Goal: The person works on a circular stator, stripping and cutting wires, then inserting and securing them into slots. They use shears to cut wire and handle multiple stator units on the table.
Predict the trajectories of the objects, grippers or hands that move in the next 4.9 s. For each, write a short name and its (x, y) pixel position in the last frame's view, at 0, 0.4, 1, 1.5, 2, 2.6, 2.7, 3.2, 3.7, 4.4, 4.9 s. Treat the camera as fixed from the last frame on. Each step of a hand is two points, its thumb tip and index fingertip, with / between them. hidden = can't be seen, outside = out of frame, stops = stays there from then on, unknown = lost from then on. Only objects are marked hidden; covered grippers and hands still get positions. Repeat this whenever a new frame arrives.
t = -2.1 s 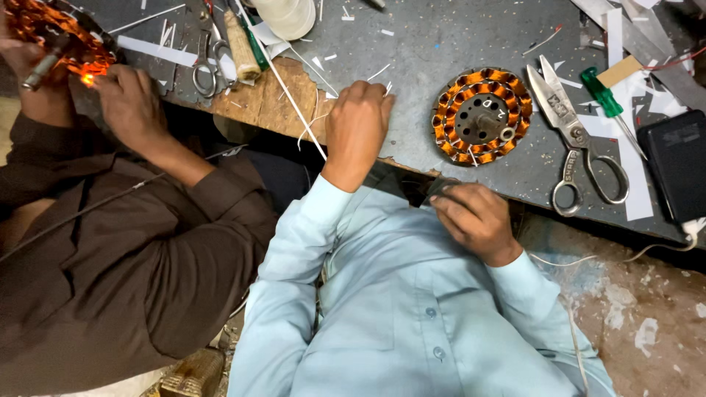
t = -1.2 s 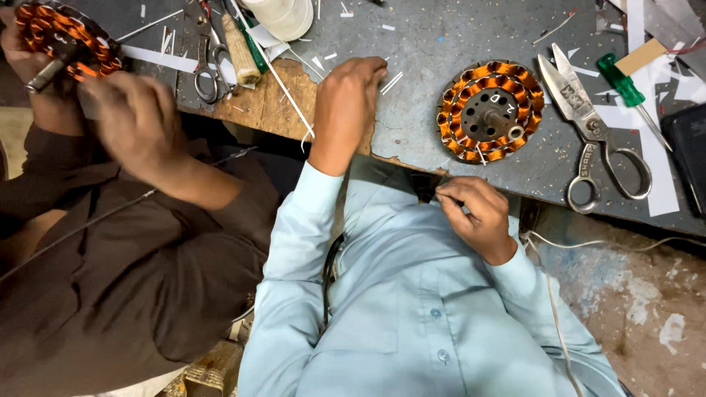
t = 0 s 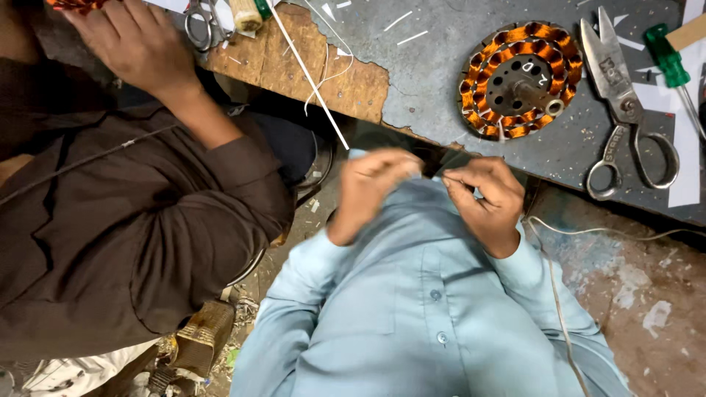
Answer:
copper-wound stator with white markings: (521, 81) (521, 81) (521, 81) (521, 81) (521, 81) (521, 81) (521, 81) (521, 81) (520, 86) (507, 101) (501, 101)
short white insulation sleeve: (394, 148) (394, 151) (392, 153) (393, 152) (410, 161) (492, 133) (499, 132) (495, 131) (492, 138) stops
left hand: (407, 164)/(411, 159) (392, 155)/(397, 143) (390, 156)/(399, 138) (392, 155)/(401, 138) (408, 165)/(416, 153) (460, 226)/(467, 219) (467, 227)/(474, 220) (471, 227)/(475, 222) (404, 181)/(408, 169) (440, 187)/(435, 170) (464, 188)/(471, 178)
right hand: (447, 180)/(452, 170) (442, 180)/(448, 172) (445, 181)/(451, 175) (445, 180)/(451, 174) (444, 176)/(452, 171) (477, 162)/(477, 154) (480, 151)/(484, 146) (482, 145)/(490, 144) (541, 127)/(563, 102) (467, 174)/(471, 160) (465, 231)/(458, 223)

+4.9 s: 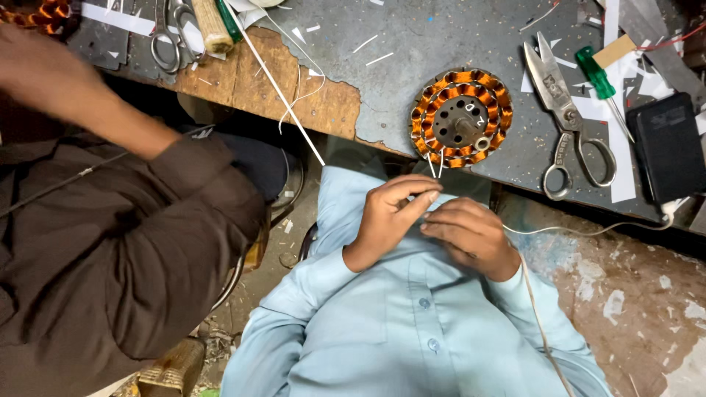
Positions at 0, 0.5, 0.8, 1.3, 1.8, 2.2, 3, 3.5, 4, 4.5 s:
short white insulation sleeve: (441, 164) (441, 164) (428, 160) (420, 156) (418, 156) (426, 156) (444, 150) (454, 146) (451, 147) (458, 138)
left hand: (431, 194)/(437, 184) (415, 197)/(410, 177) (418, 195)/(420, 183) (405, 189)/(408, 177) (406, 188)/(413, 177) (416, 198)/(416, 179) (425, 188)/(428, 166) (428, 190)/(440, 173) (433, 178)/(442, 155) (429, 179)/(430, 143)
right hand: (435, 235)/(428, 228) (432, 187)/(433, 177) (431, 189)/(437, 181) (427, 194)/(428, 184) (403, 203)/(408, 193) (429, 181)/(430, 174) (446, 173)/(449, 166) (457, 164)/(455, 162) (457, 180)/(455, 179) (475, 160)/(467, 151)

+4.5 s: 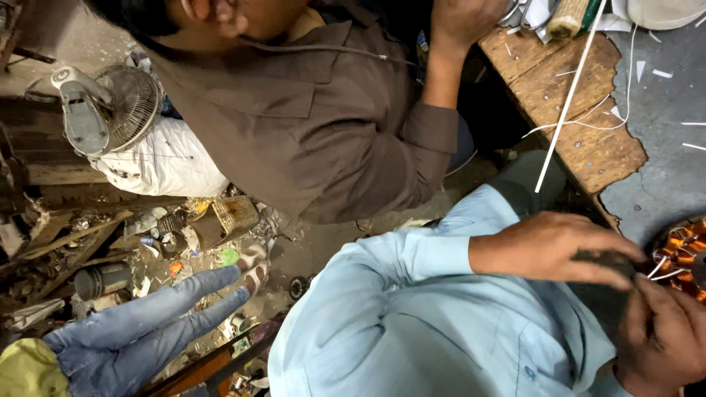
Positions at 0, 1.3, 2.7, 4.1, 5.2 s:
short white insulation sleeve: (665, 276) (652, 273) (647, 265) hidden hidden
short white insulation sleeve: (694, 147) (694, 147) (694, 147) hidden (563, 205)
left hand: (613, 288)/(637, 260) (611, 283)/(615, 272) (593, 230)/(590, 226) (567, 254)/(571, 245) (545, 207)/(557, 201)
right hand: (641, 305)/(643, 291) (629, 294)/(628, 290) (593, 285)/(596, 276) (562, 267)/(581, 250) (591, 256)/(600, 262)

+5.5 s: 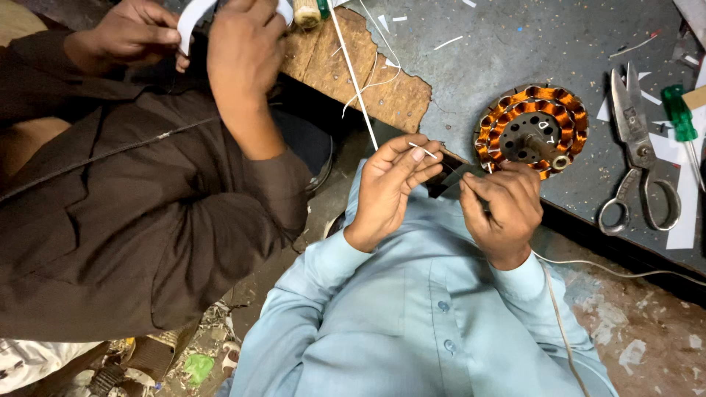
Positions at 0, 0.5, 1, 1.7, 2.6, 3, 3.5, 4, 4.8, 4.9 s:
short white insulation sleeve: (422, 150) (463, 166) (481, 167) (508, 169) stops
short white insulation sleeve: (448, 43) (448, 43) (448, 43) (448, 43) (442, 176) (407, 147) (418, 152) (419, 152) (420, 153) (432, 161)
left hand: (414, 152)/(423, 139) (426, 181)/(433, 175) (505, 245)/(514, 233) (409, 151)/(411, 143) (435, 188)/(437, 178) (403, 153)/(407, 139) (412, 153)/(419, 140) (413, 154)/(421, 141) (418, 156)/(424, 145) (430, 162)/(436, 152)
right hand: (462, 177)/(469, 181) (476, 180)/(483, 173) (504, 174)/(511, 170) (444, 183)/(448, 174) (448, 185)/(451, 175) (451, 185)/(457, 177) (452, 184)/(459, 177) (450, 181)/(457, 176) (444, 176)/(451, 171) (449, 176)/(453, 170)

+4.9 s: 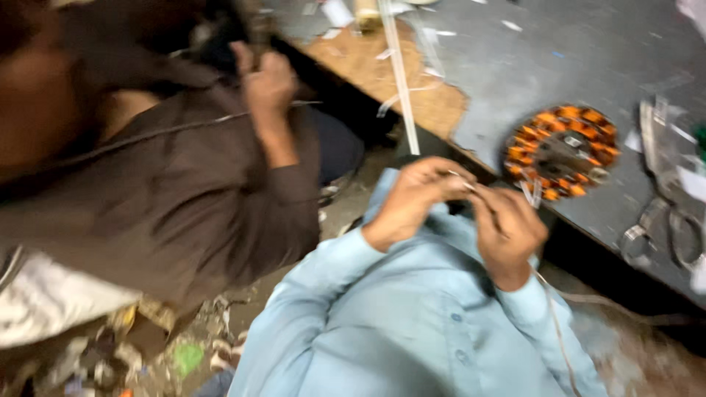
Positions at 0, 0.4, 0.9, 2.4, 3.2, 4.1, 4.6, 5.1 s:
large steel shears: (665, 185) (665, 185) (665, 185) (665, 185) (687, 199) (686, 202) outside hidden
short white insulation sleeve: (461, 180) (492, 183) hidden hidden hidden hidden hidden hidden
left hand: (458, 181)/(465, 174) (475, 189)/(482, 180) (495, 240)/(504, 232) (471, 191)/(484, 179) (363, 27)/(359, 10) outside outside unknown
right hand: (476, 197)/(481, 191) (507, 206)/(512, 195) (522, 210)/(523, 198) (590, 286)/(600, 288) (668, 249)/(672, 236) (646, 247)/(664, 238) (687, 220)/(698, 217) outside

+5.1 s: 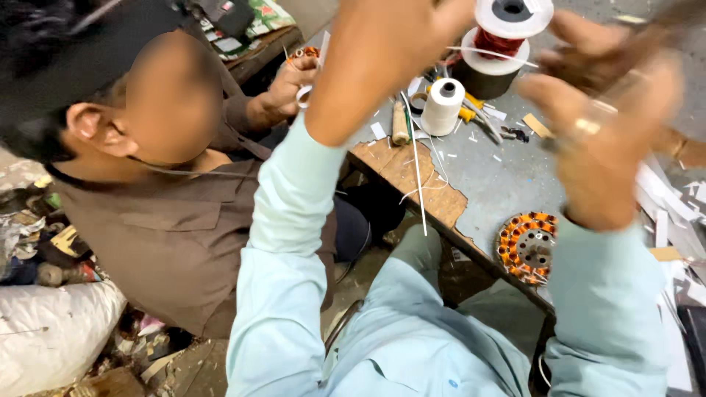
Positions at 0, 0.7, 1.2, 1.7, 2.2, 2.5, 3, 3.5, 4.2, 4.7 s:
large steel shears: (640, 50) (606, 25) outside outside outside outside (640, 120) (695, 92) outside outside
red twisted wire: (492, 46) (529, 19) (597, 43) (602, 60) (617, 65) (608, 66) (610, 39) (618, 62) (606, 77) (613, 81)
white spool of red wire: (503, 35) (503, 35) (503, 35) (503, 35) (503, 35) (503, 35) (503, 35) (503, 35) (503, 35) (562, 113)
left hand: (477, 12)/(467, 4) (485, 56)/(496, 53) (513, 80)/(521, 77) (527, 99)/(534, 93) (538, 107)/(543, 99) (532, 102)/(533, 94) (535, 91)/(540, 83) (533, 93)/(540, 83) (538, 121)/(545, 115) (535, 125)/(542, 116)
right hand: (544, 96)/(580, 64) (552, 36)/(554, 22) (689, 19)/(702, 2) (695, 25)/outside outside outside outside/(598, 180) outside/(662, 149) (680, 59)/(670, 44) outside

